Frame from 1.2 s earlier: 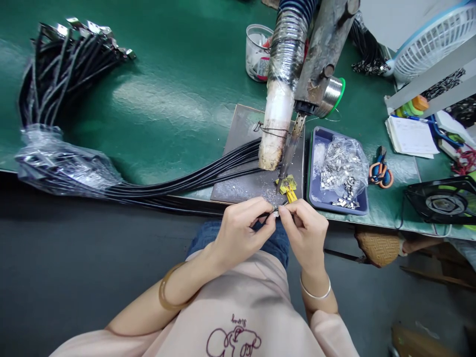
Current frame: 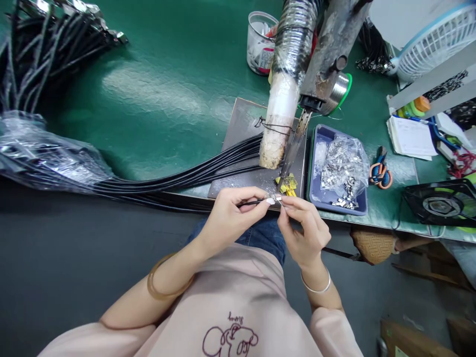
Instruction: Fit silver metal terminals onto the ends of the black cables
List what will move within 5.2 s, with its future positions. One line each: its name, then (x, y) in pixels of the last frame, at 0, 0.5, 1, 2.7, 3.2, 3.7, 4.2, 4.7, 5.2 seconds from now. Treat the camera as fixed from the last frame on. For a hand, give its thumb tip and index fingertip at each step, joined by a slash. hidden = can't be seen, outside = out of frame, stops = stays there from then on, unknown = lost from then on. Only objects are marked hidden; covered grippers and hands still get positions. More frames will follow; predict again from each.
black cable: (250, 203) (253, 199) (255, 201) hidden hidden hidden (214, 179) (254, 251) (242, 207)
silver metal terminal: hidden hidden hidden hidden hidden hidden hidden (335, 184) (355, 192)

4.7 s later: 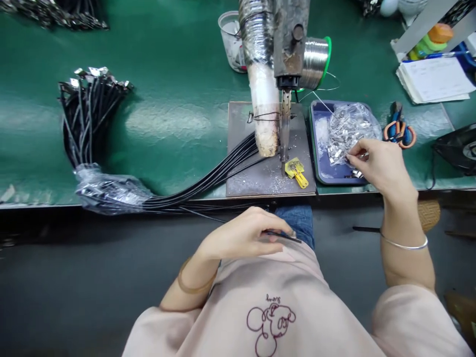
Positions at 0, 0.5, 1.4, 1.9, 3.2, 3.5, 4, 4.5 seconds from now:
black cable: (277, 234) (256, 198) (268, 199) (272, 204) (265, 191) (266, 187) stops
silver metal terminal: (347, 157) (368, 159) (291, 184) (289, 191) (284, 182) stops
thin silver solder wire: (324, 105) (324, 105) (301, 158) hidden hidden hidden hidden hidden
left hand: (283, 246)/(295, 243) (275, 191)/(273, 193) (288, 196)/(286, 198) (287, 200)/(289, 204) (283, 187)/(280, 194) (282, 184)/(280, 189) (281, 182)/(280, 186) (281, 186)/(279, 193)
right hand: (352, 156)/(352, 158) (368, 161)/(373, 158) (300, 189)/(297, 188) (294, 196)/(293, 198) (293, 192)/(292, 194) (293, 187)/(291, 190) (291, 186)/(289, 187) (292, 190)/(292, 193)

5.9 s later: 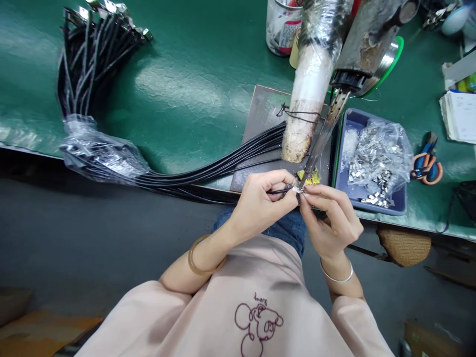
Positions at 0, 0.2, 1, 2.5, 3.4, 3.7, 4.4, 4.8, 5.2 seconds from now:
black cable: (277, 191) (277, 191) (274, 210) (274, 193) (280, 227) (281, 232) (280, 207) (280, 208) (282, 211)
silver metal terminal: (298, 189) (298, 190) (297, 203) (296, 190) (304, 225) (304, 243) hidden hidden hidden
silver metal terminal: hidden hidden hidden hidden hidden (344, 177) (306, 198) (305, 201) (302, 206)
left hand: (292, 193)/(293, 198) (293, 193)/(292, 199) (296, 211)/(290, 221) (294, 193)/(287, 200) (298, 232)/(296, 236) (303, 250)/(295, 246) (294, 205)/(287, 215) (292, 204)/(287, 215) (295, 211)/(292, 220)
right hand: (304, 197)/(304, 201) (302, 201)/(304, 206) (303, 209)/(304, 213) (303, 202)/(303, 208) (379, 196)/(375, 195) (343, 178)/(343, 178) (315, 200)/(308, 204) (311, 201)/(306, 209) (307, 203)/(309, 212)

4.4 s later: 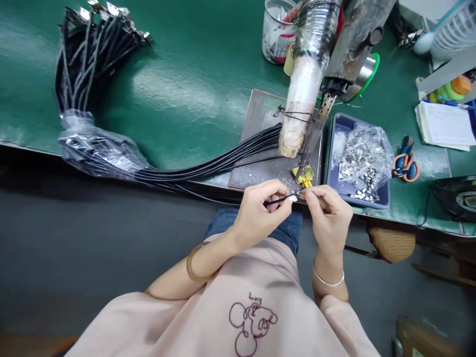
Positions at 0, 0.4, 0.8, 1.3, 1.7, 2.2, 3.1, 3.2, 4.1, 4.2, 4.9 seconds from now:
black cable: (276, 200) (276, 201) (278, 205) (272, 201) (273, 191) (272, 187) (277, 217) (274, 214) (281, 271) (274, 221) (271, 193)
silver metal terminal: (300, 192) (299, 195) (296, 200) (295, 192) (295, 185) (292, 182) (296, 221) (295, 220) hidden hidden hidden
silver metal terminal: hidden hidden hidden hidden hidden hidden hidden hidden (357, 185) (357, 185) (304, 191)
left hand: (289, 198)/(283, 208) (287, 198)/(283, 208) (290, 205)/(288, 213) (292, 199)/(296, 200) (293, 192)/(294, 196) (289, 186)/(287, 193) (288, 219)/(290, 224) (287, 216)/(289, 217) (286, 282)/(287, 290) (286, 234)/(288, 241) (293, 196)/(288, 195)
right hand: (308, 193)/(302, 198) (305, 194)/(300, 203) (301, 197)/(303, 206) (326, 193)/(327, 191) (302, 197)/(302, 200) (300, 193)/(299, 196) (328, 213)/(330, 219) unknown

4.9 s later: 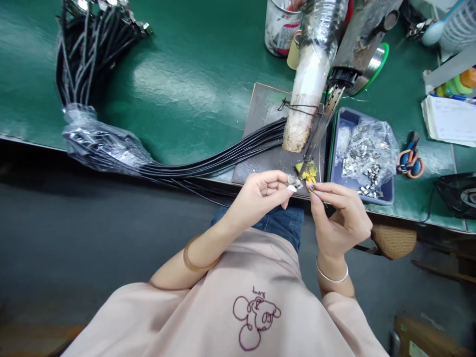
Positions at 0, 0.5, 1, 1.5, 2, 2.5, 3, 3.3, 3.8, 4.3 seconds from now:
black cable: (275, 188) (276, 191) (276, 196) (279, 194) (281, 200) (274, 194) (276, 185) stops
silver metal terminal: (309, 186) (310, 191) (302, 188) (302, 188) (302, 192) (298, 188) (298, 181) stops
left hand: (298, 191)/(293, 190) (302, 192)/(293, 197) (301, 197)/(295, 197) (297, 194)/(296, 199) (296, 195)/(298, 203) (295, 191)/(289, 198) (297, 184)/(295, 191) (296, 181)/(291, 188) stops
right hand: (313, 194)/(314, 194) (314, 197)/(317, 200) (309, 194)/(307, 192) (307, 195)/(305, 193) (306, 195)/(306, 197) (311, 197)/(309, 197) (303, 191)/(304, 195) (304, 186)/(305, 189) (303, 187)/(303, 188) (303, 188)/(304, 193)

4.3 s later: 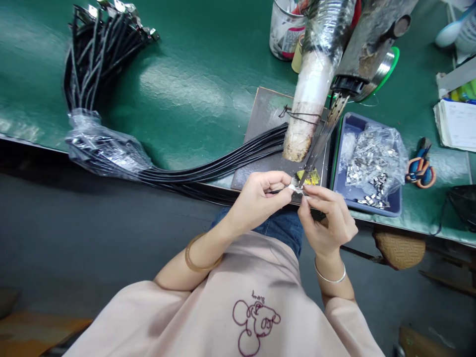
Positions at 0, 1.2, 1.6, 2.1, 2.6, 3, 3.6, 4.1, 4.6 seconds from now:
black cable: (274, 191) (274, 195) (275, 195) (276, 192) (276, 197) (277, 207) (271, 203) stops
silver metal terminal: (297, 188) (297, 193) (297, 191) (297, 189) (299, 192) (300, 198) (291, 195) (295, 188) (296, 189)
left hand: (295, 190)/(289, 198) (294, 196)/(286, 201) (292, 194)/(286, 201) (292, 192)/(290, 199) (294, 196)/(290, 201) (291, 205)/(297, 207) (290, 201)/(288, 204) (288, 196)/(295, 200) (285, 199)/(290, 208)
right hand: (303, 197)/(304, 204) (337, 214)/(344, 210) (304, 200)/(305, 203) (304, 198)/(304, 202) (311, 205)/(315, 206) (301, 203)/(301, 207) (317, 204)/(323, 204) (304, 196)/(304, 200) (303, 200)/(303, 207)

